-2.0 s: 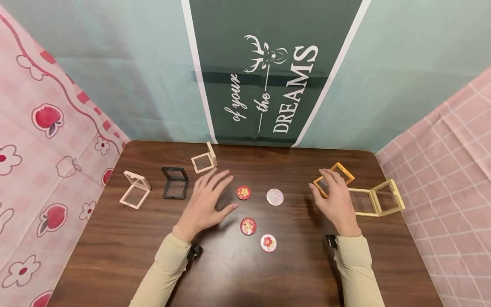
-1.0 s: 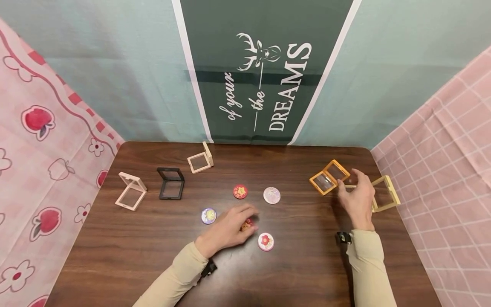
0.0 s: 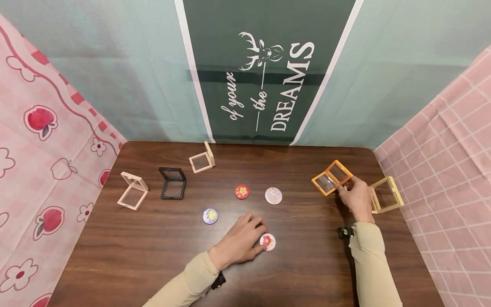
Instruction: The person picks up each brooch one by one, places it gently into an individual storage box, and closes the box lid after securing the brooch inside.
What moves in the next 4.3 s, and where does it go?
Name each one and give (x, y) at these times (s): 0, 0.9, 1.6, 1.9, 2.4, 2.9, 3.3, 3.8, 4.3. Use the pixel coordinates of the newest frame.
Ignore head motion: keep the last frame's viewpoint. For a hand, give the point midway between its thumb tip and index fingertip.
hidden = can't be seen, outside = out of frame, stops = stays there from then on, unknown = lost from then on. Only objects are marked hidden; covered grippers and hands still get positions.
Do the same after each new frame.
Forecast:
white brooch with red flower: (268, 242) (269, 244) (271, 245) (272, 243) (273, 242) (273, 240) (274, 238) (278, 231) (287, 223)
orange hinged display box: (332, 177) (330, 178) (330, 180) (329, 181) (326, 188) (320, 196) (315, 203) (312, 210) (305, 211)
left hand: (272, 244) (273, 245) (276, 245) (277, 243) (277, 241) (278, 239) (278, 236) (282, 230) (290, 221)
right hand: (347, 184) (345, 183) (344, 184) (344, 185) (341, 192) (334, 200) (330, 205) (327, 213) (320, 215)

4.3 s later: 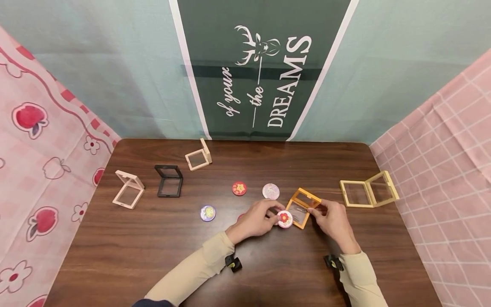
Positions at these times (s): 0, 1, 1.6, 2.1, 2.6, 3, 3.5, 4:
orange hinged display box: (302, 207) (294, 213) (292, 213) stops
right hand: (317, 210) (309, 215) (307, 210) (312, 204) stops

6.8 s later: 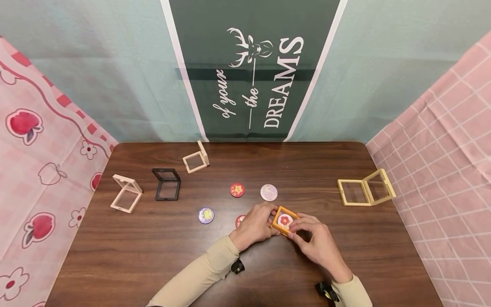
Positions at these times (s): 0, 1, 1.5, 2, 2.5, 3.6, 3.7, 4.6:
left hand: (284, 225) (284, 226) (284, 226) (284, 228) (283, 228) (283, 228) (283, 228) (276, 214)
right hand: (295, 237) (294, 239) (294, 241) (294, 240) (294, 241) (293, 241) (294, 239) (329, 220)

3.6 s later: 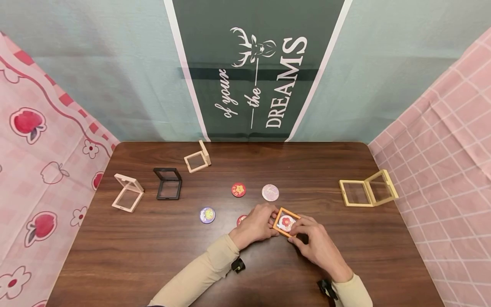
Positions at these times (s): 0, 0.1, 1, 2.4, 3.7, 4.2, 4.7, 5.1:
pale yellow hinged display box: (369, 190) (369, 190) (369, 190) (369, 190) (367, 189) (365, 189) (359, 188) (345, 182)
left hand: (285, 228) (285, 228) (278, 215) (275, 191) stops
right hand: (295, 241) (295, 240) (331, 221) (379, 212) (383, 204) (381, 205) (375, 201) (361, 193)

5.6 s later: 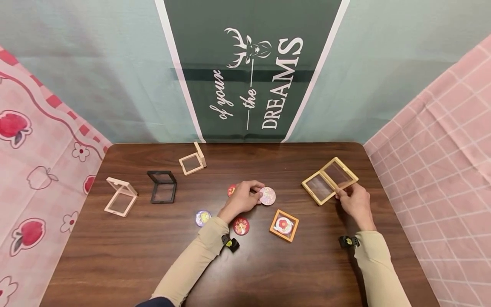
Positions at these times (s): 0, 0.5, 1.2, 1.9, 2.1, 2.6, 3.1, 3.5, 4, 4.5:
pale pink round brooch: (267, 196) (267, 197) (266, 195) (267, 193) (267, 192) (273, 190) (276, 188) (278, 188) (280, 189) (282, 190)
pale yellow hinged display box: (329, 181) (317, 179) (302, 177) (290, 180) (289, 181) stops
left hand: (269, 192) (269, 193) (268, 192) (268, 189) (269, 188) (275, 186) (278, 183) (281, 183) stops
right hand: (345, 189) (333, 184) (318, 180) (306, 181) (305, 182) (305, 185) (306, 183) (311, 176) stops

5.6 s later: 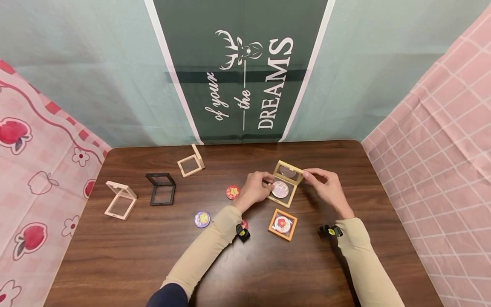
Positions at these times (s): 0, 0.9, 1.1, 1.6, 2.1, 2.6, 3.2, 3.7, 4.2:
left hand: (280, 184) (278, 192) stops
right hand: (309, 174) (308, 176) (307, 178) (304, 183) (302, 187) (300, 192) (297, 199) (295, 203) (294, 207)

